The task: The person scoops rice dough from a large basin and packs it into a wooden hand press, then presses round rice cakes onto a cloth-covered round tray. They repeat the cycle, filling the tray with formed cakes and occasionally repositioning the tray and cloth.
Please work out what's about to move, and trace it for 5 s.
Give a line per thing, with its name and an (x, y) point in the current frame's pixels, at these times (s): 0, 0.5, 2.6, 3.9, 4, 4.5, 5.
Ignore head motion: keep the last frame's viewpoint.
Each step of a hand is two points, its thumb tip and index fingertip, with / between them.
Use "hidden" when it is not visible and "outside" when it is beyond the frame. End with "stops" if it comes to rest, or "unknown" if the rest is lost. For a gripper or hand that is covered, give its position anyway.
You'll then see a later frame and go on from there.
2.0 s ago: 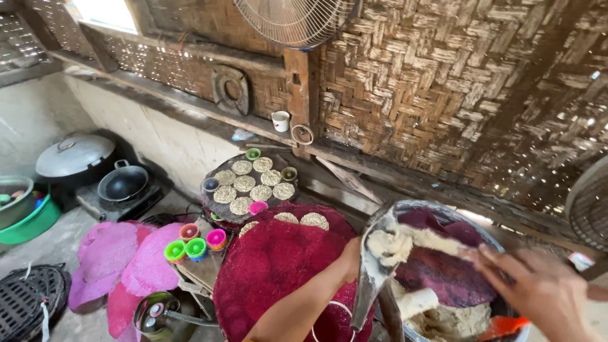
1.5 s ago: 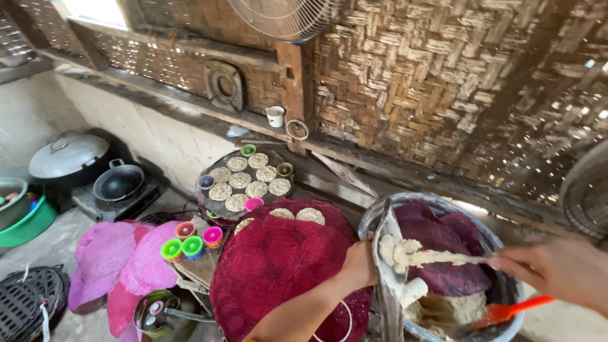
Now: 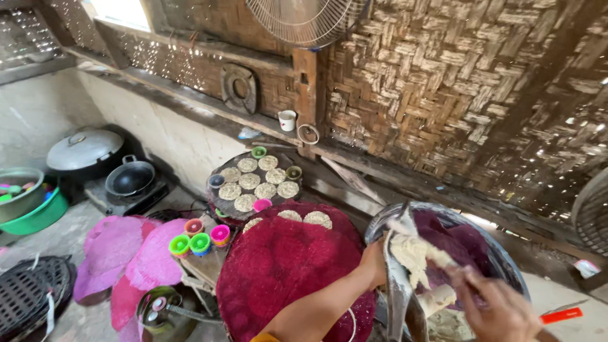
wooden press half with metal dough cylinder: (399, 266) (400, 268) (281, 263) (294, 279) (296, 284) (304, 286) (335, 306)
wooden press half with plunger: (420, 309) (412, 310) hidden (315, 260) (313, 264) (349, 270) (370, 279)
wooden dough spatula: (454, 271) (451, 278) hidden hidden hidden hidden (462, 335)
left hand: (401, 237)/(408, 229) (404, 245)/(402, 238) (285, 287)/(284, 256) (296, 288)/(294, 271) (299, 291)/(297, 273) (283, 287)/(299, 234) (307, 248)/(312, 194)

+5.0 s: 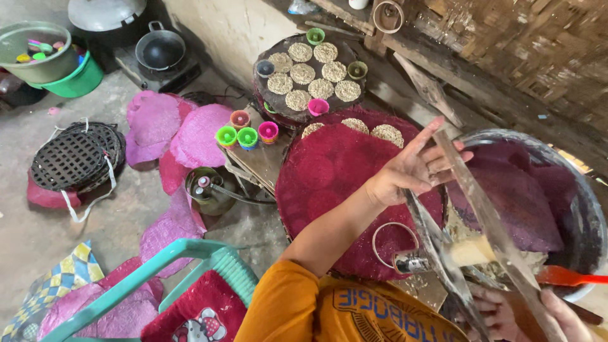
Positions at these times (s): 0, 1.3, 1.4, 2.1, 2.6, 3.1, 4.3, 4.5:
wooden press half with metal dough cylinder: (441, 258) (428, 245) (425, 245) (422, 247) (361, 243) (300, 240) (293, 243) (307, 244)
wooden press half with plunger: (499, 242) (455, 238) (452, 244) (450, 243) (351, 199) (267, 215) (261, 223) (301, 211)
white ring mold: (395, 245) (395, 245) (395, 245) (395, 245) (395, 245) (395, 245) (353, 238) (354, 239)
left hand: (425, 191)/(442, 120) (386, 133)/(410, 139) (380, 138)/(404, 146) (366, 141)/(408, 150) (368, 205)/(371, 185) (292, 202)/(293, 187) (283, 214)/(281, 196) (312, 213)/(301, 192)
right hand: (530, 291)/(460, 289) (485, 286)/(476, 281) (487, 292)/(477, 281) (485, 295)/(471, 283) (428, 241)/(430, 237) (421, 239)/(427, 240) (370, 226)/(380, 222) (378, 243)/(370, 222)

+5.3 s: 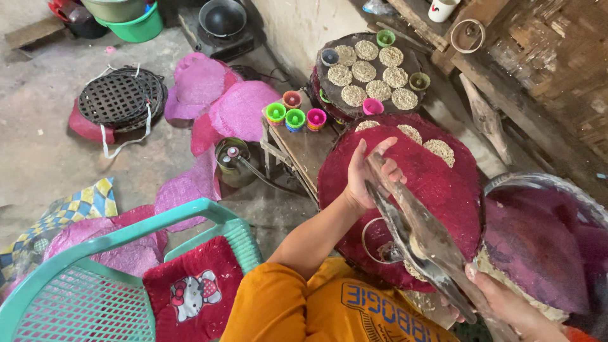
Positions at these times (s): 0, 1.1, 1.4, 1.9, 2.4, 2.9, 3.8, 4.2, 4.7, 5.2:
wooden press half with metal dough cylinder: (409, 245) (387, 233) (433, 192) (538, 278) (549, 265) (531, 224) (487, 244) (497, 244) (489, 249) (489, 250)
wooden press half with plunger: (432, 239) (407, 232) (459, 195) outside outside outside (554, 290) (566, 291) (557, 297) (557, 296)
wooden dough spatula: (537, 334) (537, 334) (537, 334) (537, 334) (537, 334) (547, 328) (538, 308) (533, 304) (535, 305) (532, 294)
left hand: (361, 137)/(395, 137) (347, 130)/(376, 139) (430, 204)/(441, 173) (510, 269)/(511, 259) (556, 294)/(598, 268) (550, 252)/(558, 236) (513, 252)/(507, 236) (527, 246)/(518, 235) stops
right hand: (463, 262)/(443, 283) (437, 267)/(426, 272) (480, 242)/(457, 253) (586, 285)/outside outside outside (545, 302)/(545, 295) (550, 308)/(541, 296) (541, 306)/(550, 312) (547, 297)/(540, 287)

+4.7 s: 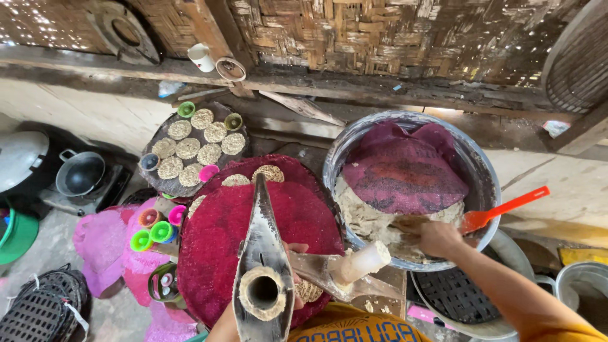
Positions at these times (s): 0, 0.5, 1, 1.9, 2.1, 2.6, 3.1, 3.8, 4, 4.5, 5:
wooden press half with metal dough cylinder: (263, 290) (262, 292) (286, 260) (338, 225) (351, 234) (352, 247) (350, 244) (310, 240) (301, 237) (356, 243) (300, 229)
wooden press half with plunger: (342, 276) (340, 277) (332, 275) (360, 281) (363, 283) (369, 294) (363, 285) (344, 295) (342, 293) (377, 285) (340, 285)
wooden dough spatula: (418, 231) (406, 228) (463, 226) (439, 218) (456, 204) (457, 240) (440, 216) (436, 217) (427, 222) (406, 225) (436, 209)
left hand: (279, 269)/(292, 250) (279, 269)/(292, 250) (310, 271)/(309, 243) (346, 242)/(339, 223) (351, 243)/(343, 222) (352, 244)/(341, 215) (346, 250)/(342, 230) (324, 239)/(337, 222) (321, 237)/(330, 217) (353, 247)/(350, 230) (332, 240)/(333, 218)
right hand: (401, 245)/(415, 239) (394, 237)/(390, 230) (472, 242)/(459, 234) (473, 260)/(449, 227) (482, 241)/(482, 218) (417, 288)/(382, 261) (447, 263)/(438, 237) (419, 251)/(429, 234) (425, 261)/(431, 239) (399, 267)/(414, 245) (457, 259)/(448, 241)

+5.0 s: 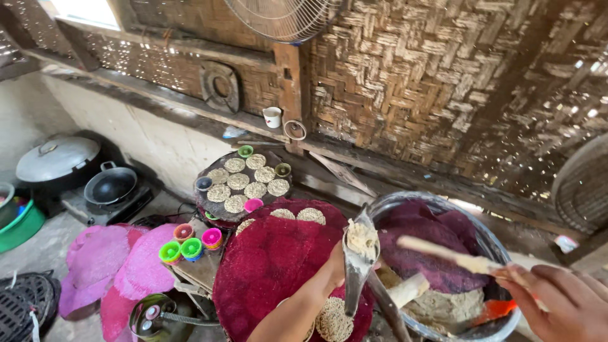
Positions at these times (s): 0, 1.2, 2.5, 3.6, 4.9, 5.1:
wooden press half with metal dough cylinder: (360, 247) (384, 264) (254, 298) (290, 308) (296, 319) (314, 283)
wooden press half with plunger: (388, 302) (402, 303) (286, 273) (322, 277) (317, 297) (342, 267)
wooden dough spatula: (470, 262) (434, 297) hidden hidden hidden hidden
left hand: (387, 259)/(387, 244) (388, 258)/(379, 244) (261, 308)/(258, 280) (246, 263)/(241, 206) (213, 239)/(237, 232) (222, 261)/(256, 235)
right hand: (496, 286)/(490, 267) (431, 303)/(441, 293) (303, 323)/(296, 280) (376, 312)/(348, 315) (373, 336)/(367, 323) (367, 328)/(356, 300)

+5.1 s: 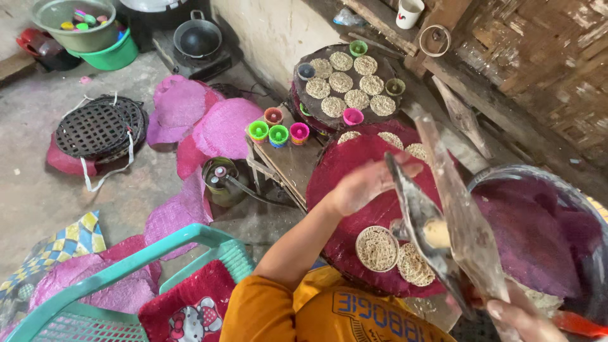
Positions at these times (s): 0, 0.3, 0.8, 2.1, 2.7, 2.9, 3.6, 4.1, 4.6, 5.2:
wooden press half with metal dough cylinder: (427, 233) (353, 207) (275, 206) (345, 209) (370, 227) (354, 227) (359, 223) (347, 225) (342, 197) (281, 235)
wooden press half with plunger: (472, 233) (384, 211) (311, 227) (384, 205) (400, 220) (381, 218) (379, 217) (364, 217) (362, 189) (251, 219)
white ring mold: (377, 249) (377, 249) (376, 250) (342, 225) stops
left hand: (368, 180)/(408, 165) (376, 221)/(373, 190) (319, 215)/(317, 197) (344, 220)/(345, 181) (292, 126)/(330, 112) (274, 129)/(312, 116) (283, 124)/(320, 119) (273, 124)/(310, 119) (355, 206)/(351, 165) (277, 207)/(272, 187)
right hand: (489, 307)/(467, 269) (414, 255)/(409, 238) (398, 241)/(405, 241) (406, 245)/(386, 243) (428, 238)/(412, 255) (410, 237)/(396, 254) (408, 239)/(398, 236) (392, 246)/(387, 241) (387, 228)/(377, 211) (362, 211)/(368, 212)

